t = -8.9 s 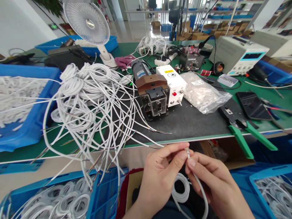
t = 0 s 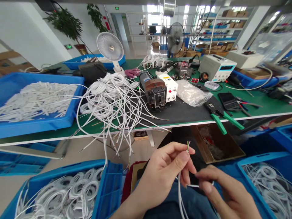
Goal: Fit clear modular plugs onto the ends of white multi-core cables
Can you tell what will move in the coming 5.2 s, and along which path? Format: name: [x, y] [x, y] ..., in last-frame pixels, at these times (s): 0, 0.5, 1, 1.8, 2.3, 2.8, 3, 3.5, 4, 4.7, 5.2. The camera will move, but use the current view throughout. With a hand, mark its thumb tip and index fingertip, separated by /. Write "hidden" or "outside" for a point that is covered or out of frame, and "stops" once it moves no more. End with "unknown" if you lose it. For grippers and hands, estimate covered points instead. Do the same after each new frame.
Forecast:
coiled white multi-core cable: [179, 184] [182, 202] [183, 208] [182, 196] [180, 198] [181, 186] [182, 185] [181, 187] stops
left hand: [189, 151]/[195, 153] [191, 161]/[194, 157] [191, 163]/[195, 160] [195, 162]/[196, 161] [194, 162]/[196, 160] [192, 161]/[195, 162] [191, 159]/[193, 162] [191, 161]/[193, 157] [189, 162]/[195, 158] [188, 162]/[194, 158] [187, 161]/[191, 161]
right hand: [201, 183]/[197, 180] [199, 155]/[199, 158] [196, 155]/[197, 159] [194, 155]/[195, 160] [193, 154]/[194, 160] [195, 151]/[193, 157] [191, 152]/[190, 154] [192, 159]/[192, 161] [194, 159]/[192, 161] [193, 157]/[193, 161] [191, 156]/[191, 160]

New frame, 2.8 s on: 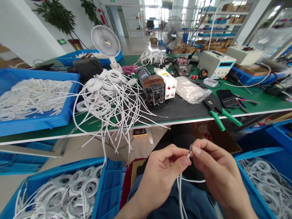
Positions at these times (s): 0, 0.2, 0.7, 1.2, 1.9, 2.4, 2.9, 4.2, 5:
coiled white multi-core cable: [180, 182] [181, 181] [180, 183] [179, 186] [179, 186] [179, 185] [178, 185] [178, 190] [177, 186]
left hand: [191, 157]/[195, 159] [190, 156]/[192, 158] [190, 158]/[193, 153] [188, 158]/[194, 155] [188, 158]/[193, 155] [186, 158]/[191, 158] [188, 158]/[191, 156] [184, 158]/[190, 153] [186, 160]/[191, 157]
right hand: [194, 148]/[192, 154] [191, 148]/[190, 151] [191, 156]/[191, 158] [193, 156]/[191, 158] [192, 154]/[192, 158] [191, 153]/[190, 157] [192, 157]/[192, 159] [188, 161]/[186, 161] [188, 153]/[188, 158]

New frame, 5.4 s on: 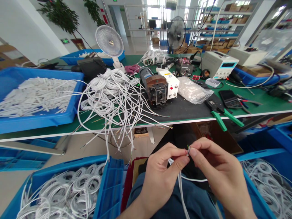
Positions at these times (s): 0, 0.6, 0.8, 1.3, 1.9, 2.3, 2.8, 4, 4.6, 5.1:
coiled white multi-core cable: [180, 181] [179, 184] [179, 185] [185, 182] [180, 186] [180, 192] [178, 188] [179, 192] [180, 191] [181, 194]
left hand: [189, 157]/[193, 156] [188, 156]/[192, 155] [188, 157]/[192, 154] [189, 155]/[190, 156] [190, 156]/[192, 158] [194, 161]/[197, 166] [191, 160]/[193, 170] [194, 163]/[195, 172] stops
right hand: [189, 149]/[190, 153] [192, 155]/[190, 153] [192, 155]/[190, 155] [192, 161]/[193, 164] [200, 160]/[199, 161] [196, 154]/[195, 157] [192, 157]/[195, 163] [197, 164]/[197, 167] [199, 167]/[202, 173] [195, 161]/[198, 170]

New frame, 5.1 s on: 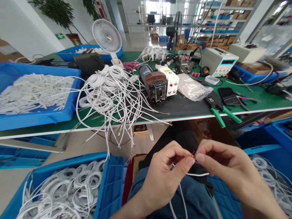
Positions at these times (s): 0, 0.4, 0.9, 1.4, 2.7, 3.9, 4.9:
left hand: [194, 158]/[194, 165] [188, 150]/[189, 157] [188, 150]/[189, 156] [189, 151]/[191, 158] [189, 155]/[192, 159] [186, 154]/[189, 158] [189, 150]/[191, 155]
right hand: [194, 155]/[197, 164] [192, 156]/[193, 165] [193, 155]/[195, 162] [194, 151]/[196, 160] [195, 152]/[195, 157] [189, 150]/[191, 156] [195, 146]/[195, 154]

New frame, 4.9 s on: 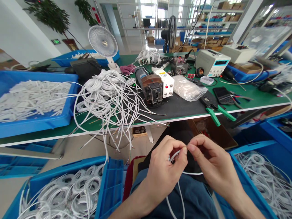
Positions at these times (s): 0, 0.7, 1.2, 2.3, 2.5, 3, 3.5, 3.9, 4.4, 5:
coiled white multi-core cable: [178, 184] [178, 179] [177, 179] [177, 179] stops
right hand: [189, 145]/[190, 152] [191, 145]/[191, 156] [190, 146]/[189, 154] [187, 150]/[187, 157] [189, 149]/[189, 151] [189, 148]/[190, 154] [190, 153]/[191, 159] [191, 152]/[193, 159] [186, 153]/[188, 157] [192, 151]/[192, 156]

